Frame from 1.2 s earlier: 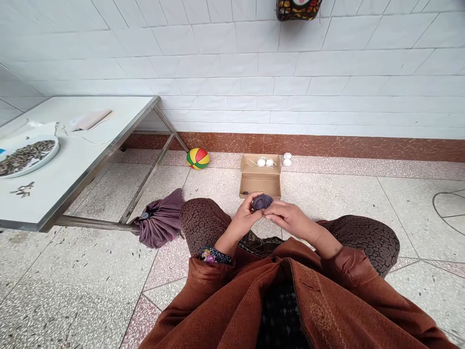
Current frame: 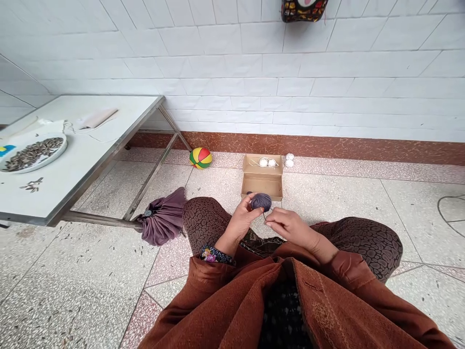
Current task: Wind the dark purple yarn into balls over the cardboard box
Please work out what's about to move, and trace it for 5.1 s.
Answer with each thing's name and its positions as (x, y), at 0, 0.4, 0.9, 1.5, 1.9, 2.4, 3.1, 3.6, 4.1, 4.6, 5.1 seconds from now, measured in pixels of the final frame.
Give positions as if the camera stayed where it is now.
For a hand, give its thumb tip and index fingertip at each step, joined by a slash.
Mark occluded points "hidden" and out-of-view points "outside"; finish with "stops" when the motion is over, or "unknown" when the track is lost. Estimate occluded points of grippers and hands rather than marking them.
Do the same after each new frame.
large dark purple yarn ball: (261, 203) (276, 215) (266, 206) (276, 215) (269, 208) (264, 208) (260, 203) (272, 215) (260, 205) (268, 210) (263, 210)
left hand: (265, 209)/(261, 195) (274, 225)/(275, 200) (267, 216)/(268, 197) (275, 227)/(271, 195) (271, 218)/(268, 194) (267, 218)/(261, 191) (263, 212)/(257, 190) (269, 225)/(271, 197) (262, 211)/(257, 192) (264, 215)/(267, 195) (265, 220)/(262, 195)
right hand: (267, 224)/(265, 227) (271, 196)/(273, 200) (270, 214)/(271, 218) (274, 196)/(272, 200) (272, 204)/(273, 209) (272, 212)/(269, 214) (264, 220)/(263, 223) (272, 200)/(271, 203) (271, 218)/(268, 219) (271, 201)/(269, 205) (272, 213)/(269, 214)

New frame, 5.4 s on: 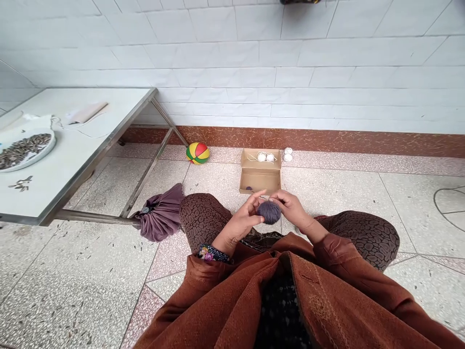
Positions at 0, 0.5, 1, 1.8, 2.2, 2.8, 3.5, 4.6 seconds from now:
large dark purple yarn ball: (270, 211) (264, 208) (257, 198) (263, 204) (268, 209) (262, 203) (269, 197) (260, 181)
left hand: (266, 220)/(267, 192) (265, 218)/(262, 192) (256, 204)/(255, 189) (266, 212)/(265, 193) (265, 206)/(270, 196) (259, 206)/(265, 192) (267, 204)/(267, 178) (261, 184)/(256, 174)
right hand: (270, 199)/(268, 203) (271, 215)/(268, 217) (267, 216)/(266, 219) (268, 204)/(265, 207) (264, 202)/(265, 204) (269, 199)/(268, 204) (272, 185)/(271, 190) (269, 209)/(268, 214)

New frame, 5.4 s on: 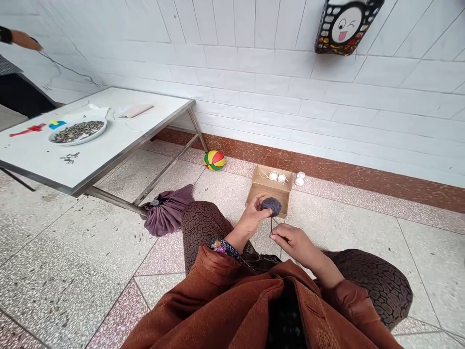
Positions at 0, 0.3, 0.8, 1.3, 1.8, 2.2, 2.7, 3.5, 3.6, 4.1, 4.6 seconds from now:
large dark purple yarn ball: (271, 207) (283, 220) (271, 208) (284, 223) (270, 209) (283, 224) (271, 212) (279, 222) (279, 222) (285, 229) (270, 213)
left hand: (272, 211)/(268, 194) (283, 230)/(285, 202) (275, 214)/(273, 200) (282, 228)/(286, 205) (274, 218)/(273, 201) (280, 233)/(286, 206) (274, 221)/(275, 202) (281, 227)/(283, 208) (279, 227)/(284, 212) (284, 232)/(287, 208) (275, 220)/(273, 203)
right hand: (272, 236)/(272, 242) (291, 204)/(289, 208) (276, 235)/(274, 241) (288, 211)/(285, 216) (274, 239)/(272, 244) (287, 210)/(284, 217) (275, 234)/(272, 237) (284, 214)/(283, 215) (286, 209)/(285, 213) (289, 209)/(290, 215) (276, 234)/(274, 237)

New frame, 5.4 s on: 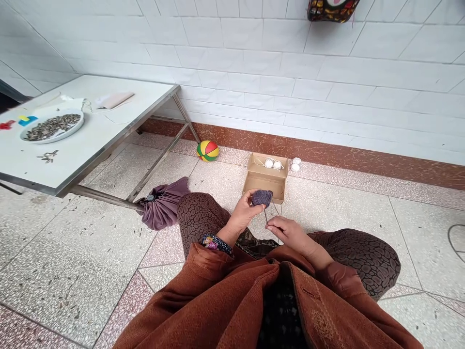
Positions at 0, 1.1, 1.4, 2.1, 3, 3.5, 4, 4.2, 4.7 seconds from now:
large dark purple yarn ball: (262, 199) (272, 214) (270, 206) (268, 204) (264, 206) (274, 212) (273, 218) (271, 210) (275, 217)
left hand: (266, 206)/(262, 191) (273, 227)/(274, 196) (272, 216)/(267, 190) (270, 214)/(268, 193) (268, 215)/(262, 192) (274, 225)/(273, 191) (273, 230)/(276, 198) (272, 221)/(271, 192) (274, 230)/(276, 197)
right hand: (268, 227)/(267, 232) (279, 204)/(276, 207) (276, 212)/(273, 216) (274, 209)/(271, 214) (269, 225)/(270, 231) (276, 199)/(274, 205) (275, 205)/(273, 210) (275, 204)/(273, 210) (275, 201)/(274, 206)

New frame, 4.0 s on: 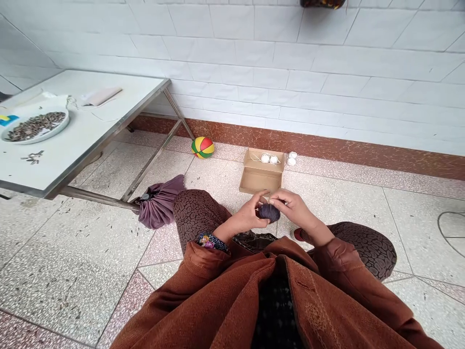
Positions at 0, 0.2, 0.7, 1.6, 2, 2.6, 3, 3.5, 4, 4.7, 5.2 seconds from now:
large dark purple yarn ball: (269, 212) (267, 205) (271, 211) (266, 204) (259, 202) (257, 201) (267, 214) (258, 201) (272, 215) (262, 205) (254, 200)
left hand: (269, 224)/(271, 192) (268, 215)/(266, 187) (270, 224)/(271, 191) (266, 214)/(268, 190) (263, 212)/(262, 194) (261, 204)/(259, 195) (269, 222)/(271, 195) (260, 204)/(260, 194) (271, 221)/(272, 194) (268, 213)/(265, 200) (255, 201)/(253, 195)
right hand: (271, 200)/(269, 204) (270, 199)/(269, 204) (271, 196)/(270, 200) (270, 201)/(269, 206) (267, 212)/(267, 215) (267, 213)/(267, 218) (269, 202)/(270, 205) (270, 211)/(269, 214) (269, 199)/(268, 203) (267, 202)/(266, 206) (261, 213)/(263, 219)

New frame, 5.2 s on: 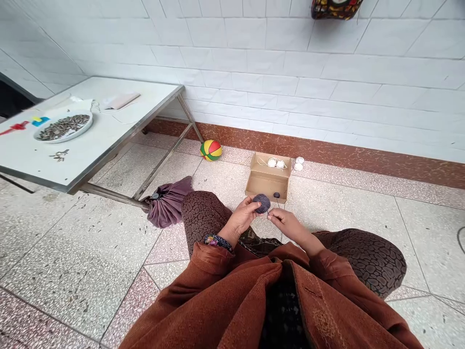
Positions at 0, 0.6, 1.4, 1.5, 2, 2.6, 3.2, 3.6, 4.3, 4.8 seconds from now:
large dark purple yarn ball: (261, 204) (269, 200) (279, 182) (275, 175) (281, 191) (269, 189) (274, 187) (281, 200) (276, 197) (282, 192)
left hand: (263, 204)/(260, 198) (268, 204)/(269, 188) (278, 185)/(279, 169) (275, 176)/(274, 165) (283, 195)/(281, 175) (274, 194)/(266, 178) (275, 188)/(271, 179) (286, 207)/(281, 187) (281, 205)/(274, 185) (284, 195)/(281, 182)
right hand: (268, 217)/(270, 223) (273, 200)/(273, 206) (281, 180)/(281, 185) (278, 184)/(278, 189) (281, 179)/(280, 181) (277, 199)/(277, 202) (279, 192)/(279, 196) (286, 193)/(283, 197) (288, 203)/(285, 207) (284, 197)/(284, 201)

